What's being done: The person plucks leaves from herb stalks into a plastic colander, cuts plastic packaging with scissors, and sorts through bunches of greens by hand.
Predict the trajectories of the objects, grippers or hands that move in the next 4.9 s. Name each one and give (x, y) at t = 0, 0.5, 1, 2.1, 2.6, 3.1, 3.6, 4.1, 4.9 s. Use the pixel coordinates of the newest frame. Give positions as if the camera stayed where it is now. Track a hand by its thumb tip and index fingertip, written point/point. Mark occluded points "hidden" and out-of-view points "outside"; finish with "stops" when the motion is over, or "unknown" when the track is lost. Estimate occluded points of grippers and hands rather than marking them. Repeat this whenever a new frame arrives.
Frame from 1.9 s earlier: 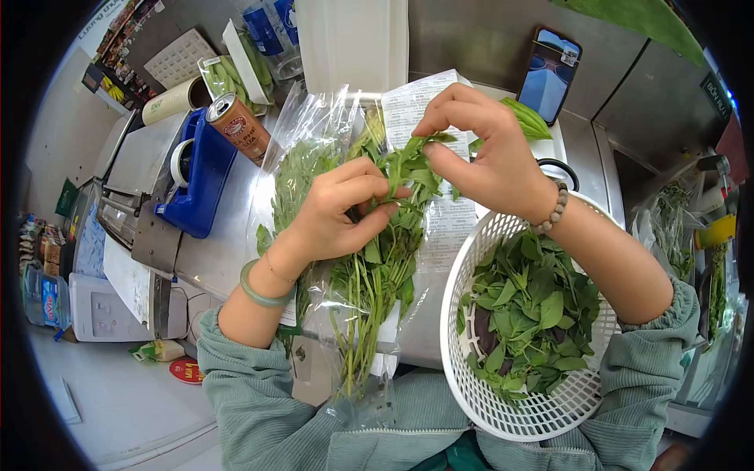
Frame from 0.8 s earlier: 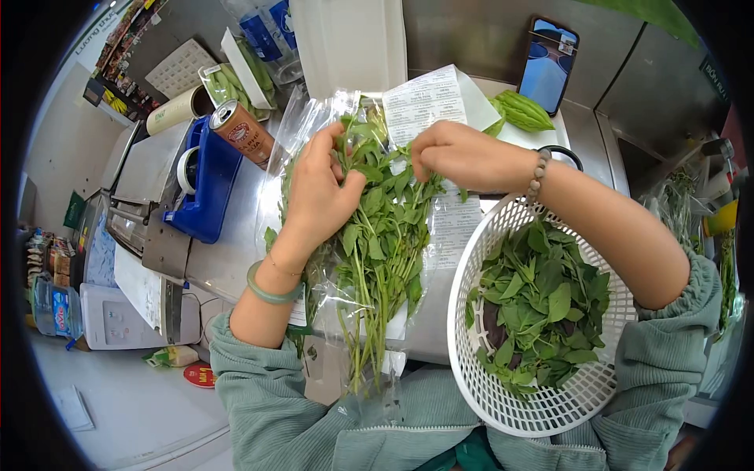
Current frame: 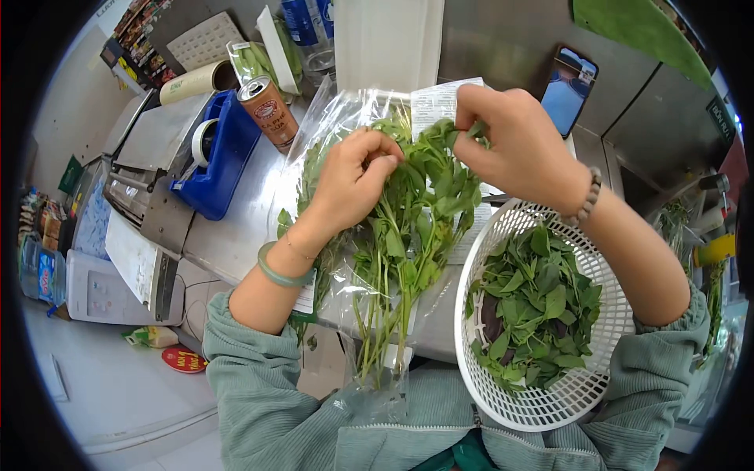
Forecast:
left hand: (385, 159)/(390, 156) (438, 205)/(436, 175) (432, 187)/(430, 183) (420, 197)/(394, 197) (424, 203)/(402, 207) (426, 198)/(425, 208) (425, 195)/(427, 209) (415, 188)/(413, 207) (419, 197)/(402, 211)
right hand: (466, 137)/(471, 125) (437, 141)/(440, 136) (498, 179)/(506, 172) (467, 164)/(466, 157) (454, 179)/(456, 155) (457, 175)/(455, 164) (459, 157)/(462, 150) (490, 130)/(487, 129) (456, 161)/(464, 173)

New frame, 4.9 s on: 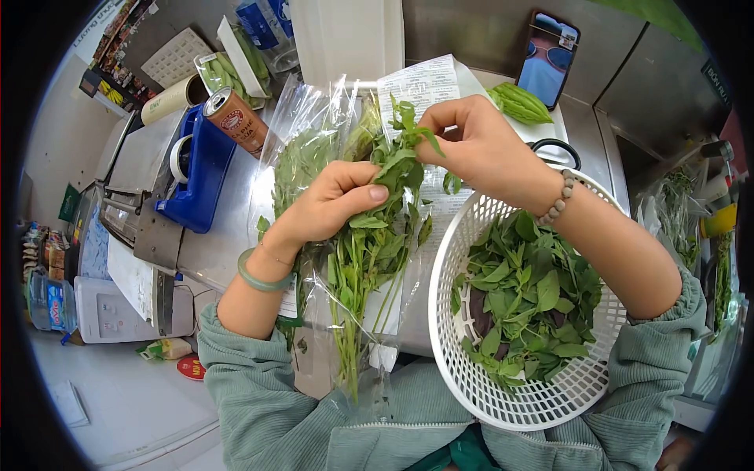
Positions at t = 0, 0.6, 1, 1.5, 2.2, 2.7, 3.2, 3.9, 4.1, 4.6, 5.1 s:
left hand: (385, 191)/(370, 207) (381, 196)/(344, 196) (396, 207)/(372, 209) (373, 189)/(330, 189) (379, 208)/(367, 201) (378, 211)/(368, 203) (380, 216)/(373, 206) (380, 212)/(370, 199) (379, 207)/(378, 192) (378, 194)/(368, 205) (381, 198)/(351, 207)
right hand: (418, 147)/(430, 160) (424, 167)/(416, 158) (414, 187)/(403, 182) (447, 182)/(441, 182) (449, 154)/(438, 151) (449, 200)/(446, 196) (471, 209)/(476, 199) (510, 178)/(509, 174) (477, 162)/(459, 152) (434, 169)/(431, 149) (436, 138)/(440, 158)

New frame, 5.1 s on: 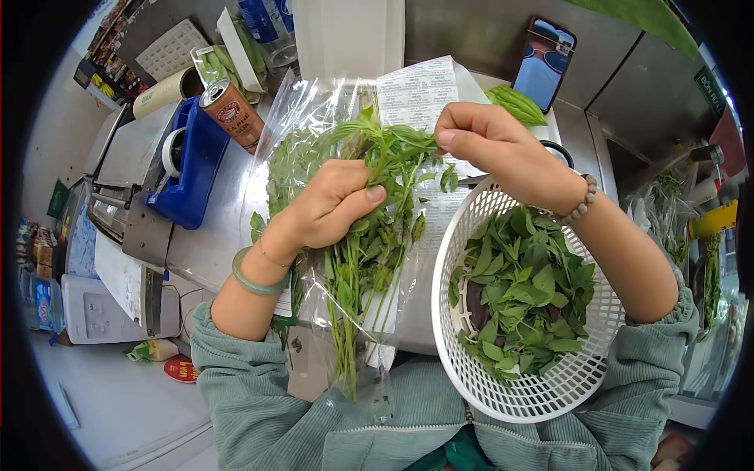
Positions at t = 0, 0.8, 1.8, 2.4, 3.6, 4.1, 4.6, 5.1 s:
left hand: (382, 193)/(351, 202) (378, 183)/(351, 198) (392, 201)/(364, 210) (386, 206)/(352, 208) (386, 211)/(358, 212) (351, 163)/(349, 107) (325, 149)/(320, 85) (317, 142)/(312, 89)
right hand: (440, 135)/(441, 155) (446, 119)/(449, 134) (420, 176)/(429, 167) (430, 132)/(425, 149) (437, 117)/(442, 120) (517, 272)/(512, 257) (421, 164)/(421, 168) (419, 172)/(407, 166)

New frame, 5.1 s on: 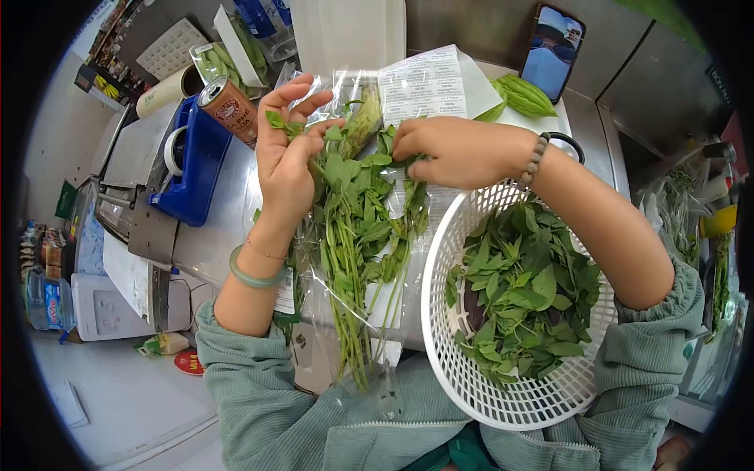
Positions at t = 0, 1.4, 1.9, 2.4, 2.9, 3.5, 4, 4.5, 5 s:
bunch of leafy herb stalks: (363, 231) (369, 243) (369, 241) (375, 238) (378, 236) (370, 249) (371, 246) (365, 240) (359, 239)
left hand: (312, 139)/(304, 85) (385, 169)/(373, 167) (389, 170)/(378, 168) (388, 172)/(371, 175) (389, 181)/(371, 179) (395, 190)/(380, 189) (390, 182)/(374, 180) (339, 148)/(357, 109) (286, 111)/(343, 116)
right hand: (419, 167)/(408, 160) (425, 135)/(407, 124) (408, 158)/(405, 151) (458, 52)/(454, 54) (452, 155)/(453, 132) (438, 160)/(440, 159) (440, 150)/(444, 151) (432, 120)/(443, 130) (435, 125)/(448, 132)

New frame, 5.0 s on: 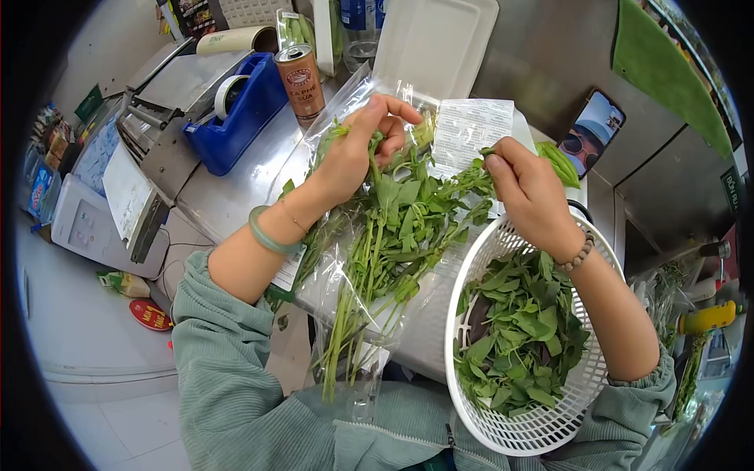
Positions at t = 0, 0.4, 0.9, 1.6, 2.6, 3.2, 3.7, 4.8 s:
left hand: (378, 95)/(416, 123) (381, 94)/(420, 133) (412, 152)/(430, 162) (432, 172)/(442, 152) (392, 118)/(394, 139) (400, 160)/(395, 169) (402, 169)/(404, 174) (406, 169)/(414, 143)
right hand: (491, 160)/(498, 170) (486, 169)/(490, 160) (478, 181)/(477, 181) (484, 203)/(472, 198) (482, 208)/(483, 209) (483, 207)/(485, 211) (481, 207)/(484, 209) (479, 204)/(477, 209)

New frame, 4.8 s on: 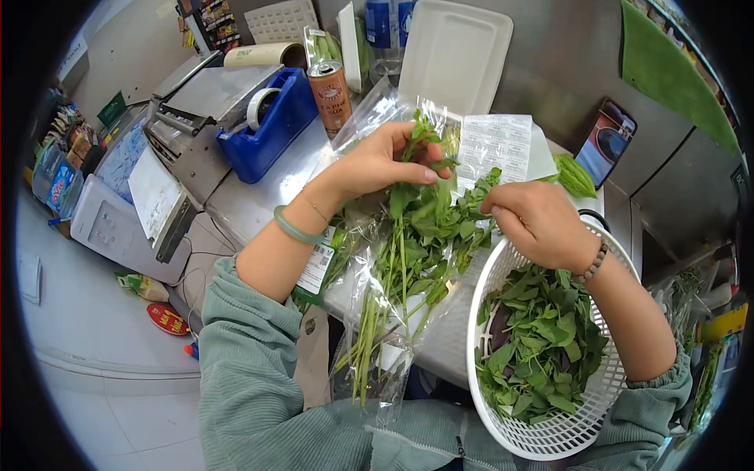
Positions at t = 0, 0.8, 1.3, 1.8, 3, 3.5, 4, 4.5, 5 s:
bunch of leafy herb stalks: (412, 245) (442, 241) stops

